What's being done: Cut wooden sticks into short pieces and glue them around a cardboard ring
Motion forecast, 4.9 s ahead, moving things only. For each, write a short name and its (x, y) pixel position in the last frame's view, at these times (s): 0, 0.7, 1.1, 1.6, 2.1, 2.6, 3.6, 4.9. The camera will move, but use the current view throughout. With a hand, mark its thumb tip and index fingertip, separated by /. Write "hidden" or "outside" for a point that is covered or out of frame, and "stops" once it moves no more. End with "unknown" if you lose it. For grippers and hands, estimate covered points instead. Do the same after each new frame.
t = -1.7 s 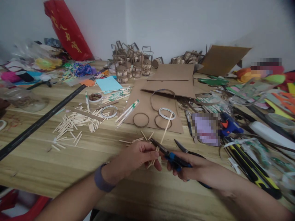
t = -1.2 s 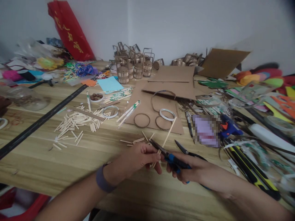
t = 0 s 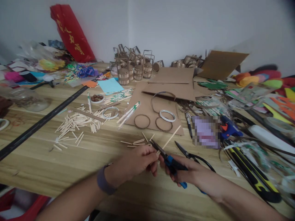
blue-handled pliers: (172, 164) (182, 149) (168, 147) (163, 150) (162, 149) (173, 147) (170, 162) (182, 164)
thin wooden stick: (167, 142) (159, 130) (174, 140) (177, 144) (177, 145) (176, 142) (165, 144) (159, 141)
left hand: (164, 153)/(161, 164) (156, 139)/(155, 148) (156, 150)/(156, 156) (153, 151)/(153, 154) (153, 151)/(152, 155) (157, 149)/(154, 159) (164, 159)/(162, 165) (162, 150)/(162, 157)
right hand: (175, 180)/(166, 170) (171, 149)/(170, 148) (166, 149)/(163, 148) (163, 152)/(163, 151) (162, 152)/(162, 150) (165, 147)/(167, 151) (165, 161)/(157, 141) (178, 174)/(174, 171)

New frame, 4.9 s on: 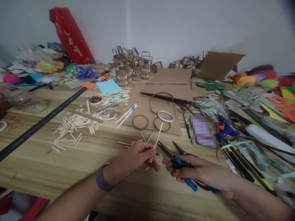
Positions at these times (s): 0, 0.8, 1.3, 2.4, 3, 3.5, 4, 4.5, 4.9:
blue-handled pliers: (179, 163) (172, 164) (172, 164) (170, 163) (173, 150) (165, 150) (173, 152) (170, 154) (166, 164)
thin wooden stick: (157, 141) (162, 149) (163, 150) (163, 148) (151, 128) (164, 147) (163, 155) (160, 153) (157, 148)
left hand: (159, 149)/(159, 157) (163, 160)/(163, 169) (165, 160)/(162, 170) (161, 154)/(160, 166) (148, 136)/(150, 145) (153, 151)/(155, 154) (158, 155)/(153, 164) (154, 145)/(155, 150) (166, 168)/(166, 170)
right hand: (174, 173)/(171, 170) (168, 177)/(165, 173) (170, 178)/(166, 174) (168, 176)/(163, 170) (165, 152)/(165, 154) (161, 149)/(162, 150) (162, 152)/(164, 157) (164, 155)/(159, 148) (165, 166)/(154, 151)

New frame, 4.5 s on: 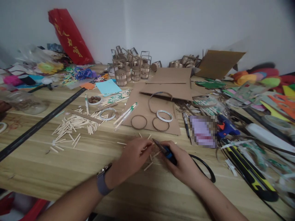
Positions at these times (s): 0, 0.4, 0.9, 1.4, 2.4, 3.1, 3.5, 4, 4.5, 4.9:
blue-handled pliers: (169, 154) (164, 164) (163, 157) (172, 153) (171, 164) (171, 164) (170, 162) (170, 163) (170, 163) (174, 148)
thin wooden stick: (159, 153) (155, 148) (151, 143) (151, 143) (158, 156) (159, 157) (157, 153) (158, 154) (158, 155) (148, 137)
left hand: (152, 145)/(153, 150) (163, 168)/(164, 171) (157, 150)/(156, 152) (159, 147)/(157, 154) (163, 161)/(162, 170) (164, 161)/(163, 171) (161, 156)/(161, 165) (161, 155)/(161, 165) (161, 158)/(158, 167) (149, 139)/(150, 148)
right hand: (162, 155)/(157, 148) (164, 166)/(152, 151) (155, 159)/(153, 146) (161, 152)/(161, 152) (167, 177)/(162, 170) (167, 175)/(168, 175) (163, 173)/(163, 172) (163, 174)/(162, 172) (160, 170)/(160, 171) (167, 150)/(164, 149)

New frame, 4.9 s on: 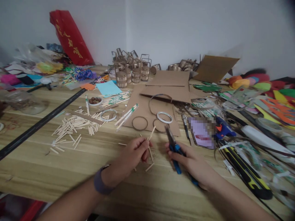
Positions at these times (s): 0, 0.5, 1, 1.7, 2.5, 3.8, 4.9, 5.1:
blue-handled pliers: (175, 149) (165, 153) (174, 158) (166, 161) (164, 155) (165, 160) (187, 144) (199, 143)
thin wooden stick: (150, 138) (156, 153) (162, 162) (158, 159) (154, 155) hidden hidden hidden
clear and green chopstick wrapper: (127, 117) (127, 117) (127, 117) (127, 117) (127, 117) (127, 117) (155, 120) (177, 151)
wooden chopstick: hidden hidden hidden hidden hidden hidden (155, 120) (178, 149)
wooden chopstick: hidden hidden hidden hidden hidden hidden (157, 120) (179, 151)
left hand: (151, 140)/(152, 149) (153, 153)/(157, 153) (162, 163)/(161, 173) (162, 161)/(163, 160) (160, 147)/(157, 154) (152, 137)/(155, 148) (146, 138)/(139, 149) (165, 166)/(158, 176)
right hand: (168, 150)/(166, 149) (163, 153)/(161, 153) (161, 160)/(165, 164) (161, 163)/(158, 161) (153, 160)/(154, 141) (162, 173)/(155, 162) (179, 140)/(177, 146) (192, 133)/(186, 134)

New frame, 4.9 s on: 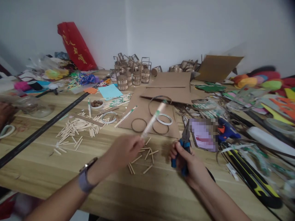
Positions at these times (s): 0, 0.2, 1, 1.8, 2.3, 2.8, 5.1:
blue-handled pliers: (183, 146) (197, 145) (174, 157) (229, 153) (202, 153) (171, 153) hidden
clear and green chopstick wrapper: (153, 122) (174, 153) (166, 167) (225, 162) hidden hidden hidden
wooden chopstick: (152, 122) (175, 152) (165, 149) (145, 152) (153, 162) (163, 146) (157, 132)
wooden chopstick: (153, 122) (177, 153) (168, 148) (147, 151) (154, 163) (164, 150) (166, 152)
left hand: (143, 140)/(136, 151) (162, 168)/(155, 179) (157, 150)/(157, 161) (135, 130)/(138, 138) (145, 138)/(148, 147) (151, 147)/(156, 149) (153, 158)/(156, 152)
right hand: (175, 142)/(174, 148) (188, 134)/(184, 136) (160, 157)/(166, 167) (219, 159)/(221, 159) (194, 156)/(196, 158) (164, 156)/(167, 163) unknown

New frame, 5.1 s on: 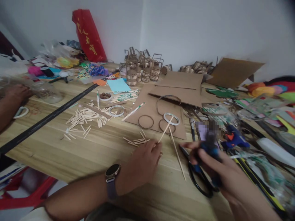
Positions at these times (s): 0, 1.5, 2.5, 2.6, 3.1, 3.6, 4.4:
blue-handled pliers: hidden (165, 155) (169, 155) (168, 156) (170, 154) (174, 158) (175, 165)
wooden chopstick: (165, 131) (148, 129) (153, 126) (153, 126) (151, 129) (153, 125) (167, 144)
left hand: (159, 155)/(162, 149) (159, 143)/(164, 147) (164, 146)/(164, 146) (162, 144)/(162, 147) (160, 141)/(159, 146) (158, 139)/(158, 149) (167, 158)/(165, 167)

